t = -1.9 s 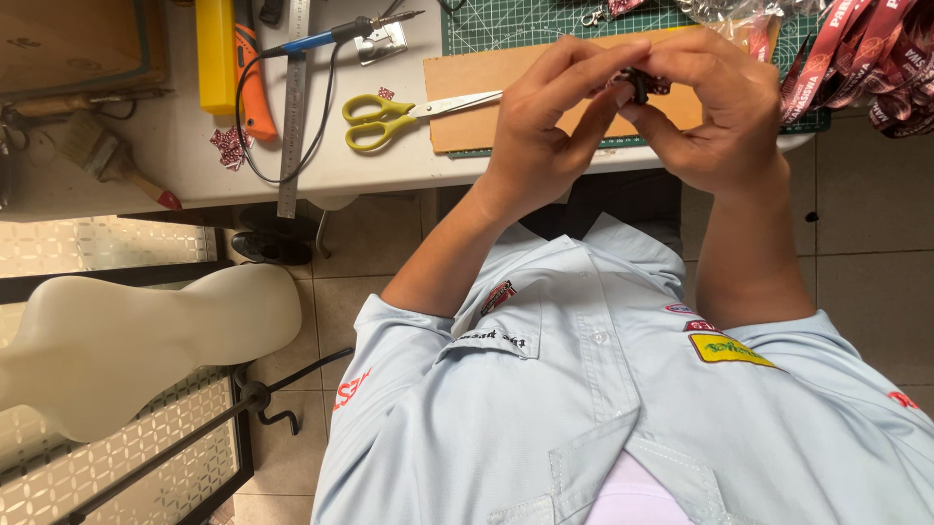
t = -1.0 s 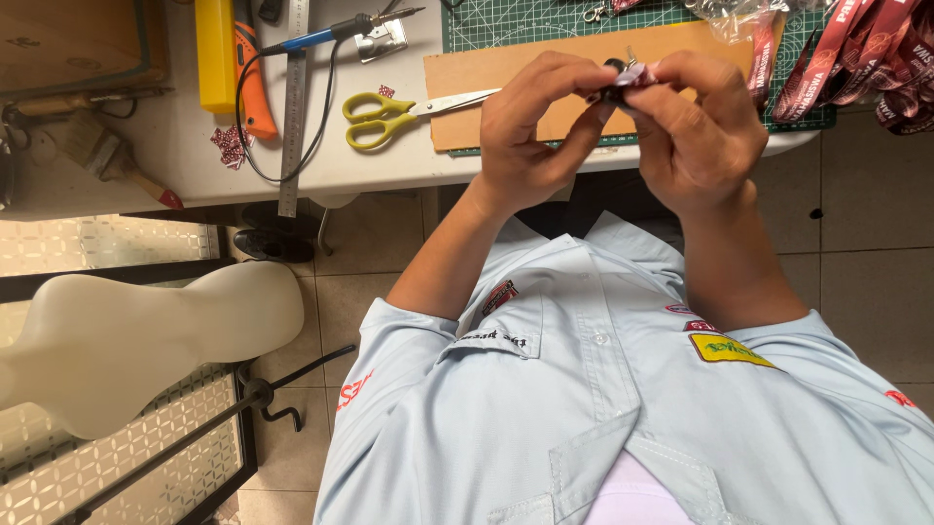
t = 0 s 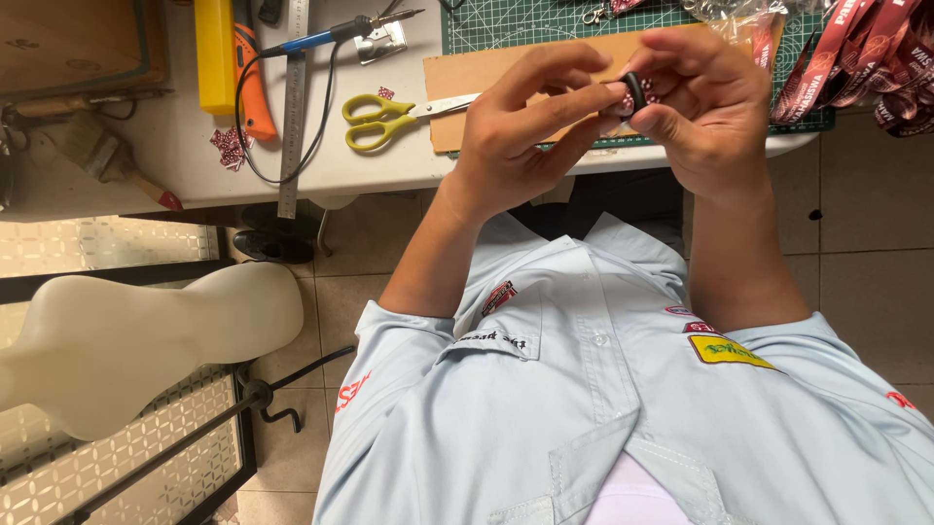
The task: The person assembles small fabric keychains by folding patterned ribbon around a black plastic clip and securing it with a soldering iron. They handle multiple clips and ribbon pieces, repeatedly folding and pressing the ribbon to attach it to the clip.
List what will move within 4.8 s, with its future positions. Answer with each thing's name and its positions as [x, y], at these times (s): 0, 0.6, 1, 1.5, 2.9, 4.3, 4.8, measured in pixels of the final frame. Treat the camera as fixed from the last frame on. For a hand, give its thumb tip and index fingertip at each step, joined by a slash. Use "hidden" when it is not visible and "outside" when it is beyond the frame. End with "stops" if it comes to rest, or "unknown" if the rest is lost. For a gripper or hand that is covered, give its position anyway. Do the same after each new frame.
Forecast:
left hand: [607, 114]/[621, 84] [607, 100]/[615, 79] [611, 106]/[626, 93] [613, 106]/[623, 82] [590, 113]/[600, 90] [612, 119]/[616, 94] [610, 110]/[617, 107]
right hand: [647, 115]/[648, 56] [634, 102]/[636, 53] [634, 109]/[640, 63] [632, 115]/[640, 63] [607, 127]/[629, 86] [633, 96]/[644, 86] [641, 91]/[648, 74]

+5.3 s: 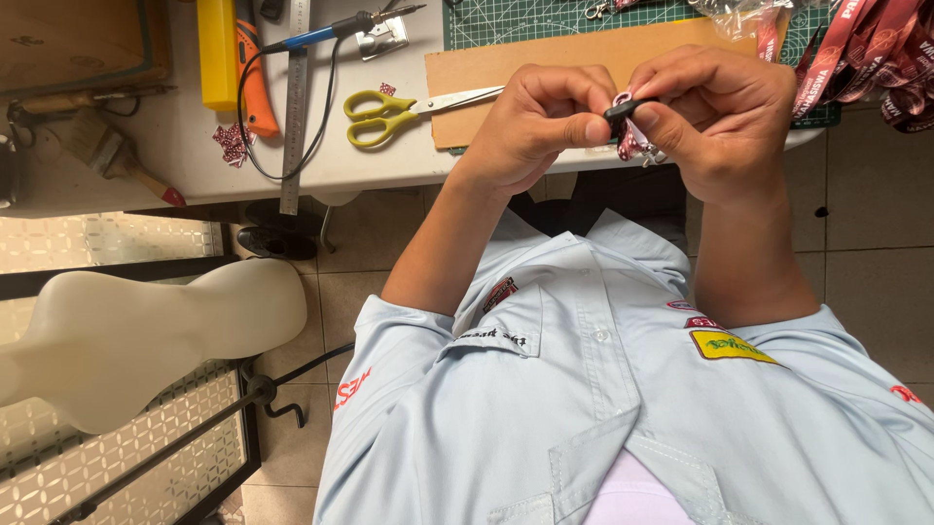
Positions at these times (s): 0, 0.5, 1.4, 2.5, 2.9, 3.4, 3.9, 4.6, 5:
black clip with patterned ribbon and metal hook: [626, 120] [631, 97] [639, 76] [635, 59] [639, 57] [572, 82] [603, 71] [624, 58] [623, 76]
left hand: [603, 130]/[605, 119] [609, 112]/[614, 84] [616, 97]/[626, 79] [629, 75]/[615, 57] [622, 72]/[619, 46] [561, 88]/[553, 83] [591, 82]/[585, 68] [594, 79]/[588, 65] [596, 91]/[603, 71]
right hand: [638, 110]/[645, 94] [645, 85]/[660, 71] [656, 67]/[669, 54] [641, 66]/[655, 62] [645, 66]/[657, 63] [579, 89]/[588, 83] [611, 77]/[626, 72] [634, 58]/[648, 51] [645, 73]/[660, 67]

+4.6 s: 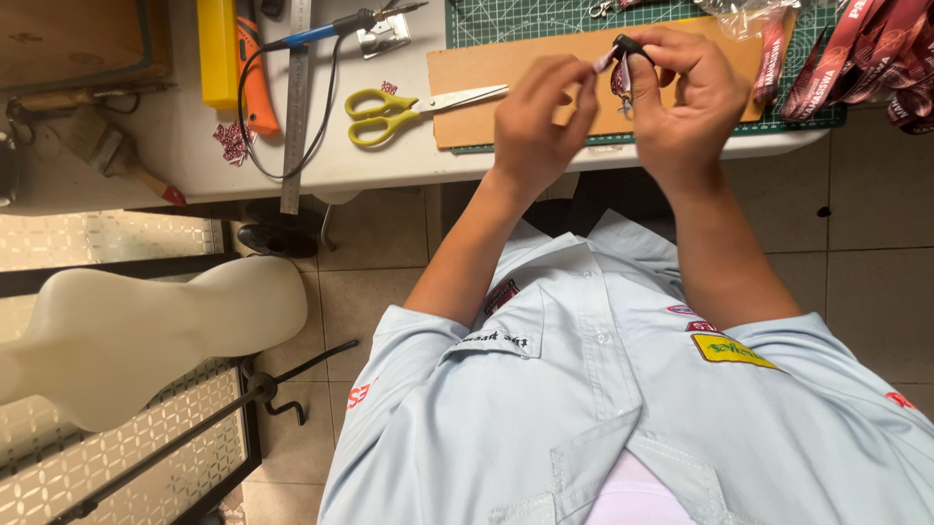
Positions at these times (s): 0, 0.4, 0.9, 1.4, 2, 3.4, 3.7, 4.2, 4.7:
black clip with patterned ribbon and metal hook: [625, 55] [623, 73] [620, 72] [624, 74] [626, 78] [616, 82] [617, 73] [620, 91] [612, 82]
left hand: [594, 76]/[588, 62] [596, 89]/[603, 68] [606, 93]/[598, 77] [594, 81]/[587, 81] [593, 85]/[573, 89] [603, 103]/[614, 69] [605, 87]/[604, 51] [600, 101]/[614, 102] [594, 88]/[592, 79]
right hand: [635, 55]/[648, 48] [646, 70]/[660, 64] [638, 88]/[652, 56] [647, 86]/[656, 58] [633, 83]/[644, 52] [632, 84]/[633, 60] [622, 81]/[630, 59] [624, 81]/[640, 97] [615, 89]/[615, 70]

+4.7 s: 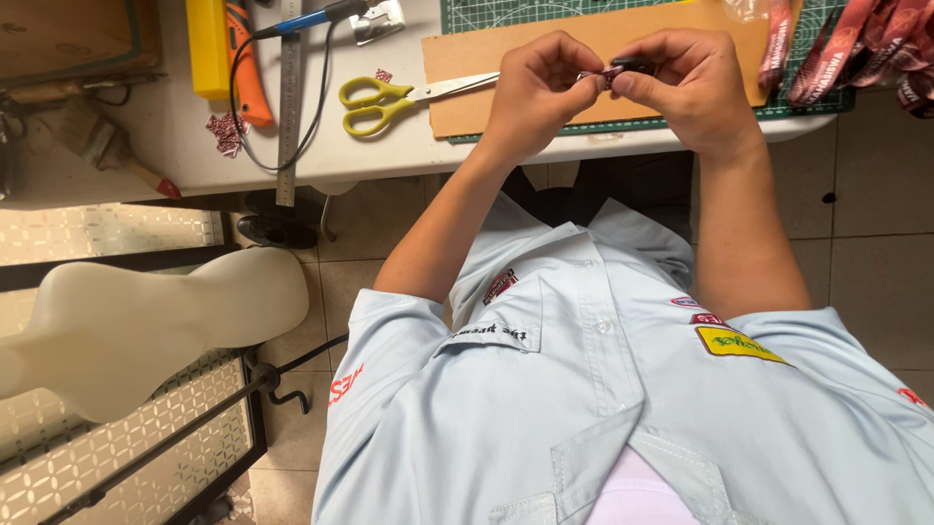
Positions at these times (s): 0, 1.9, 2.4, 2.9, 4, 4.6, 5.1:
black clip with patterned ribbon and metal hook: [617, 71] hidden hidden outside [602, 57] [588, 75] [610, 34]

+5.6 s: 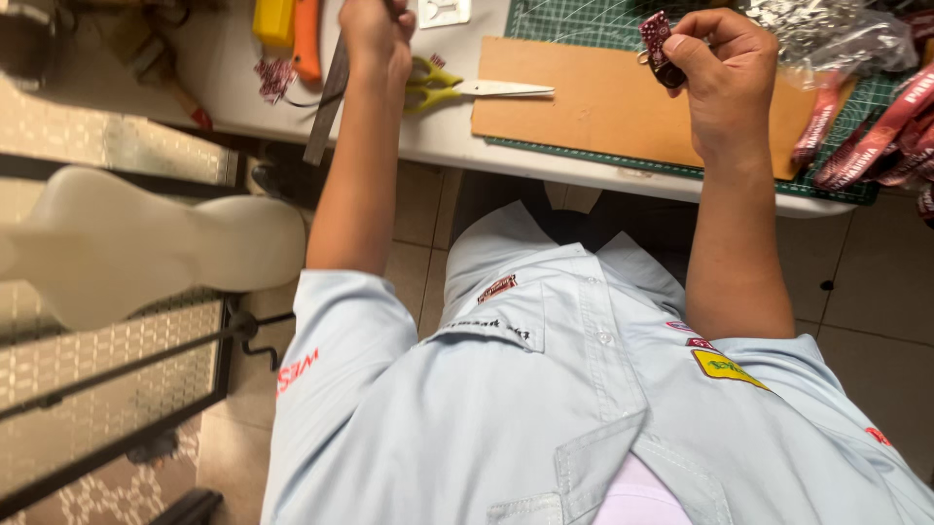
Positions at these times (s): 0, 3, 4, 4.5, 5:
black clip with patterned ribbon and metal hook: [660, 47] [624, 84] [631, 87] [641, 79] [645, 73]
left hand: outside [539, 91]/[544, 14] [615, 81]/[620, 71] [623, 90]/[617, 69] [627, 98]/[632, 53]
right hand: [674, 36]/[670, 37] [636, 71]/[635, 69] [652, 82]/[643, 61] [638, 82]/[642, 64] [660, 66]/[658, 47]

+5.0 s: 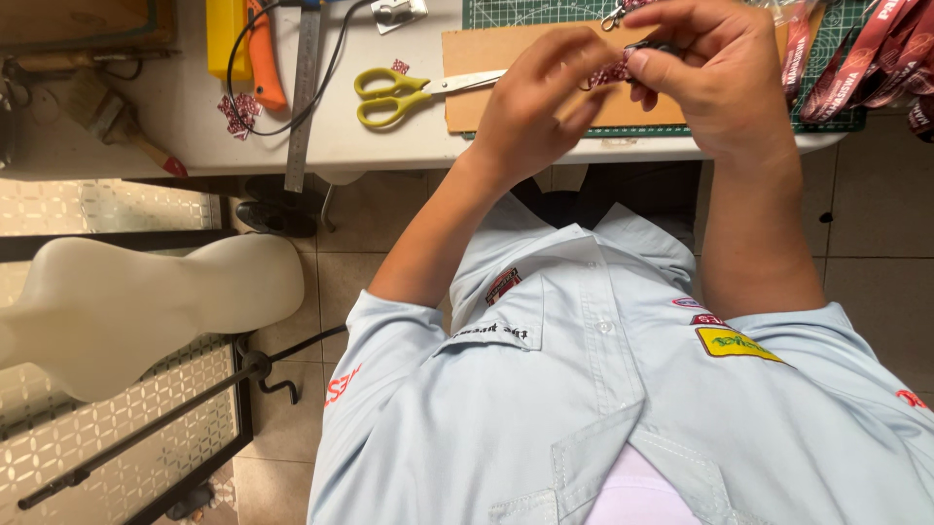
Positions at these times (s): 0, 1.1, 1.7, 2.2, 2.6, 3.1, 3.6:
black clip with patterned ribbon and metal hook: [620, 64] [611, 60] [622, 40] [635, 26] [658, 15] stops
blue soldering iron: hidden hidden hidden hidden [507, 104] [550, 120] [545, 112]
left hand: [606, 91]/[604, 47] [580, 64]/[594, 68] [334, 16]/[356, 20] unknown
right hand: [634, 55]/[629, 36] [631, 55]/[625, 56] [630, 46]/[633, 43] [640, 37]/[645, 32] [665, 25]/[665, 25] [648, 30]/[654, 21] [655, 29]/[654, 23]

